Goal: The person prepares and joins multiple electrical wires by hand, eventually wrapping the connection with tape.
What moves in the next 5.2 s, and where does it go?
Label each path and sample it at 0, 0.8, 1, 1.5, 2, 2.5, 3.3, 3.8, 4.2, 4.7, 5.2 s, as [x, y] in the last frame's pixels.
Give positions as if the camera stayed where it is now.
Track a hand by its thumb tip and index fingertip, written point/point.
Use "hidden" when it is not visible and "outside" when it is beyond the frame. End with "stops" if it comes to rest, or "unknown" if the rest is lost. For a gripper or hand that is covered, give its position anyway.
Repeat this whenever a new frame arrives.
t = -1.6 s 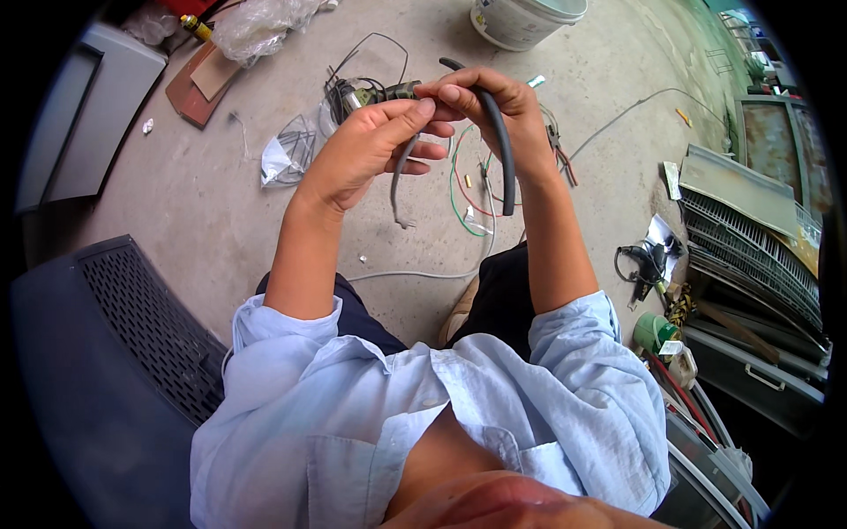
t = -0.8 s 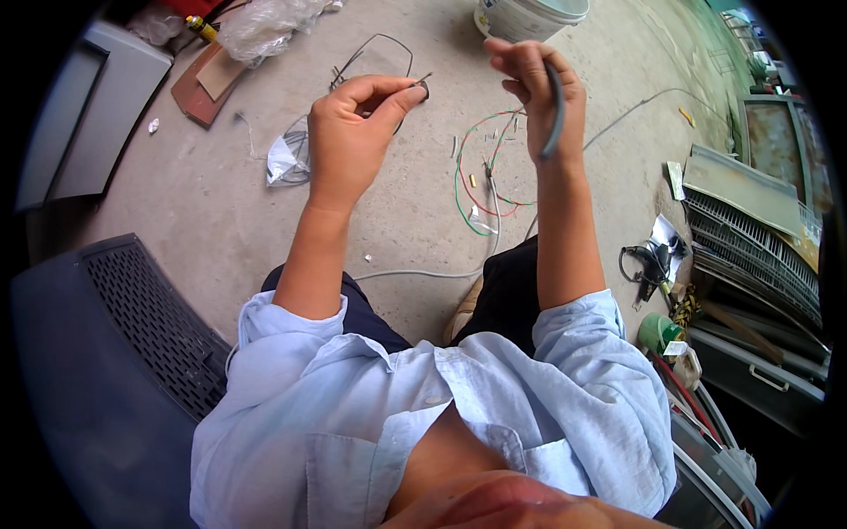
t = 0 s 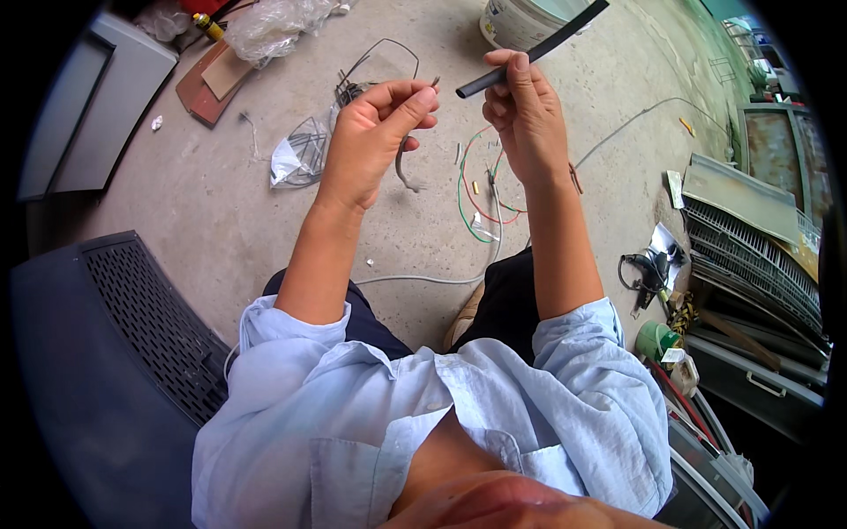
black heat-shrink tube: [533, 54] [530, 59] [530, 60] [530, 63] [511, 69] [472, 56] [481, 69] [486, 67] [492, 52] [483, 62] [478, 45]
short grey power cord with plug: [401, 143] [389, 124] [390, 127] [394, 128] [404, 127] [425, 136] [425, 126] [426, 124] [423, 124] [421, 120] [432, 119]
left hand: [432, 94]/[432, 91] [432, 99]/[434, 88] [434, 102]/[436, 92] [438, 106]/[438, 95] [452, 120]/[432, 96] [450, 132]/[422, 88] [426, 141]/[422, 144] [436, 133]/[426, 138] [429, 133]/[424, 122] [427, 129]/[418, 117] [451, 127]/[435, 116]
right hand: [529, 55]/[489, 57] [513, 58]/[484, 74] [516, 57]/[487, 75] [512, 56]/[491, 79] [496, 60]/[485, 87] [437, 116]/[437, 121] [451, 80]/[453, 100] [459, 78]/[446, 90] [462, 78]/[442, 90] [451, 86]/[441, 91] [459, 79]/[439, 69]

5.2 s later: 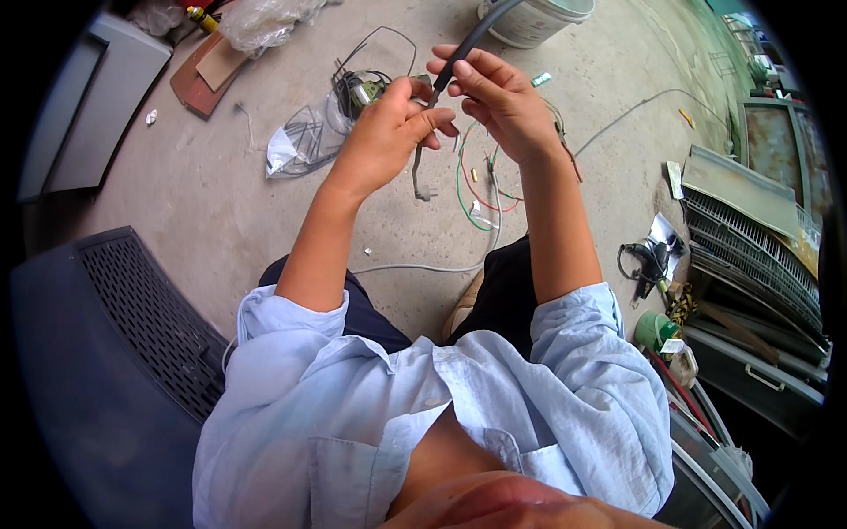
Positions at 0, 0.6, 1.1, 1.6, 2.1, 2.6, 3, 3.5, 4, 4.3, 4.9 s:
black heat-shrink tube: [478, 30] [534, 28] [500, 30] [511, 35] [507, 32] [537, 32] [515, 37] [492, 42] [461, 42] [421, 90] [424, 123]
short grey power cord with plug: [431, 104] [443, 99] [426, 92] [435, 85] [428, 83] [455, 75] [436, 73] [450, 55] [464, 45] [436, 79] [445, 91]
left hand: [450, 112]/[434, 102] [444, 119]/[439, 100] [429, 91]/[415, 71] [436, 89]/[439, 90] [419, 85]/[423, 94] [428, 100]/[438, 114] [413, 87]/[426, 99] [406, 78]/[420, 88] [402, 84]/[415, 104] [411, 75]/[431, 77] [439, 99]/[453, 97]
right hand: [459, 64]/[438, 54] [463, 61]/[467, 70] [435, 73]/[434, 81] [456, 61]/[453, 81] [467, 46]/[448, 51] [504, 37]/[476, 42] [465, 50]/[440, 56] [433, 61]/[422, 70] [590, 33]/[571, 25] [498, 48]/[488, 51] [472, 51]/[468, 59]

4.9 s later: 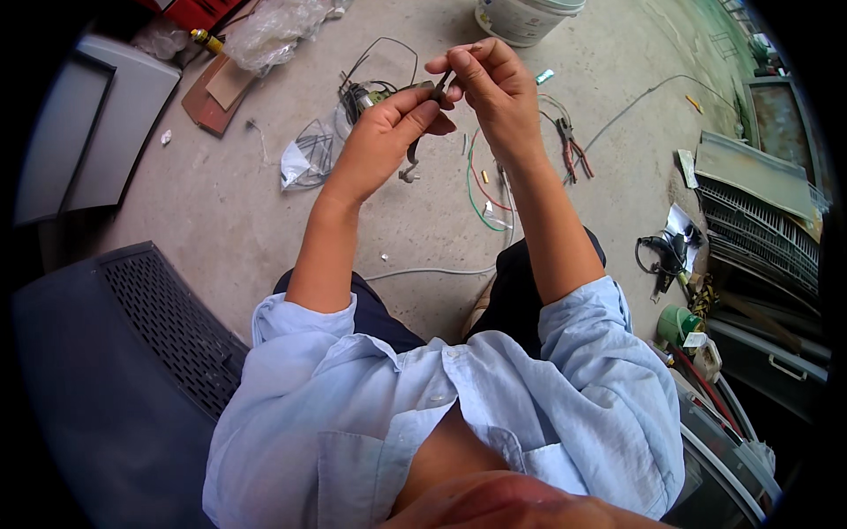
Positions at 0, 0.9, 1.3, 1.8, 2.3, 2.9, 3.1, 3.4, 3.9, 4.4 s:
black heat-shrink tube: [421, 127] [433, 126] [457, 156] [389, 141] [362, 198] [368, 208] [375, 208] [366, 214] [366, 211] [361, 218]
short grey power cord with plug: [437, 94] [456, 91] [473, 119] [418, 107] [366, 194] [388, 217] [396, 215] [396, 221] [384, 217] [378, 222]
long grey cable with stripped wires: [463, 271] [463, 271] [463, 271] [463, 271] [463, 271] [457, 254] [456, 250] [429, 249] [400, 239] [403, 239]
left hand: [432, 103]/[447, 100] [437, 119]/[448, 136] [456, 144]/[469, 124] [414, 109]/[420, 106] [400, 161]/[400, 161] [423, 177]/[423, 183] [429, 176]/[430, 177] [426, 182]/[431, 183] [421, 192]/[421, 203] [419, 184]/[424, 185]
right hand: [456, 53]/[455, 61] [515, 29]/[501, 35] [529, 28]/[516, 34] [594, 38]/[580, 44] [502, 175]/[518, 166] [520, 172]/[511, 176] [497, 181]/[494, 184] [444, 175]/[445, 178] [435, 168]/[437, 174] [424, 180]/[432, 180]

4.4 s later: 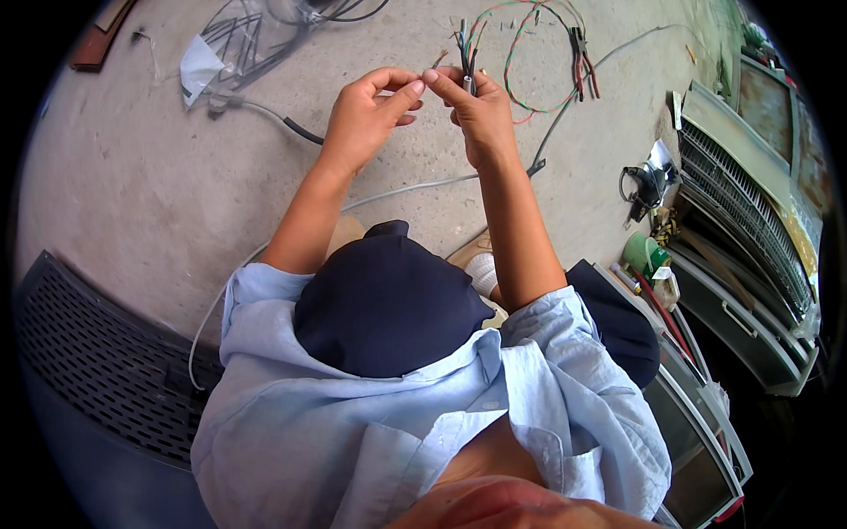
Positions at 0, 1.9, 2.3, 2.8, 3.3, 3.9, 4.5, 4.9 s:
black heat-shrink tube: [315, 138] [325, 133] [323, 124] [327, 122] [332, 137] [316, 112] stops
short grey power cord with plug: [344, 142] [353, 139] [353, 134] [354, 132] [369, 148] [374, 125] [371, 133] [373, 135]
long grey cable with stripped wires: [421, 185] [440, 183] [441, 185] [430, 187] stops
left hand: [419, 82]/[422, 84] [429, 87]/[420, 76] [422, 84]/[418, 82] [418, 74]/[407, 76] [421, 94]/[418, 96] [410, 58]/[406, 63] [408, 64]/[408, 69] [418, 77]/[414, 80]
right hand: [429, 76]/[434, 77] [456, 72]/[453, 72] [451, 73]/[450, 70] [434, 81]/[435, 86] [437, 84]/[435, 89] [429, 86]/[436, 75] [448, 74]/[446, 76] [428, 85]/[432, 81]

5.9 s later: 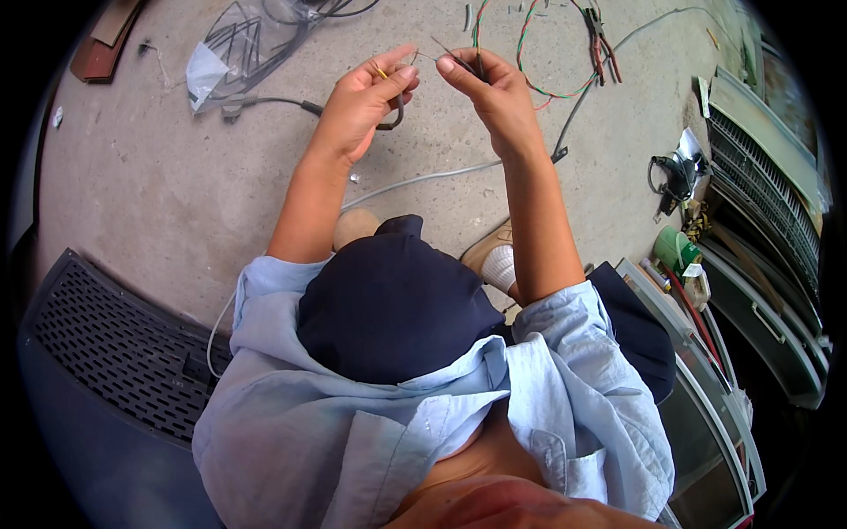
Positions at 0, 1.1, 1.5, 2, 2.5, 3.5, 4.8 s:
black heat-shrink tube: [319, 111] [317, 114] [318, 110] [315, 111] [316, 108] [321, 109] [378, 131]
left hand: [406, 69]/[411, 56] [404, 66]/[410, 69] [408, 65]/[413, 69] [404, 66]/[410, 73] [416, 74]/[416, 69] [418, 83]/[419, 77] [414, 83]/[421, 75]
right hand: [442, 64]/[444, 65] [425, 70]/[428, 69] [425, 68]/[425, 64] [426, 76]/[429, 69] [433, 71]/[437, 67] [431, 77]/[435, 72] [429, 87]/[428, 85]

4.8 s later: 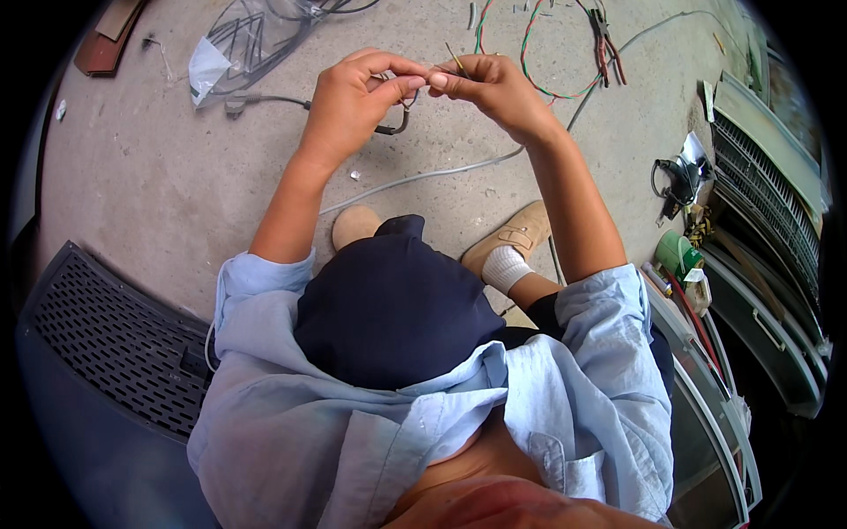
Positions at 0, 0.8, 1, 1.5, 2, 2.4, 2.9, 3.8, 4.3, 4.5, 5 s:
black heat-shrink tube: [379, 128] [382, 120] [387, 115] [392, 107] [360, 98] [383, 122] [381, 118] [376, 120] [381, 121] [389, 117] [369, 120]
short grey power cord with plug: [381, 130] [385, 120] [388, 115] [393, 107] [396, 101] [391, 122] [389, 119] [385, 119] [389, 122] [391, 118] [383, 122]
long grey cable with stripped wires: [442, 171] [433, 172] [431, 173] [428, 174] [430, 173] [428, 172] stops
left hand: [415, 80]/[422, 72] [400, 70]/[407, 65] [404, 73]/[409, 66] [408, 80]/[404, 78] [409, 77]/[421, 88] [416, 88]/[405, 84] [403, 75]/[391, 55] [401, 76]/[405, 63] [402, 78]/[403, 67] [405, 79]/[402, 75] [389, 69]/[394, 64]
right hand: [430, 84]/[429, 82] [426, 71]/[420, 73] [426, 71]/[422, 72] [422, 79]/[421, 76] [427, 69]/[425, 65] [422, 67]/[420, 74] [419, 68]/[415, 72] [420, 66]/[417, 67] [415, 72]/[417, 73] stops

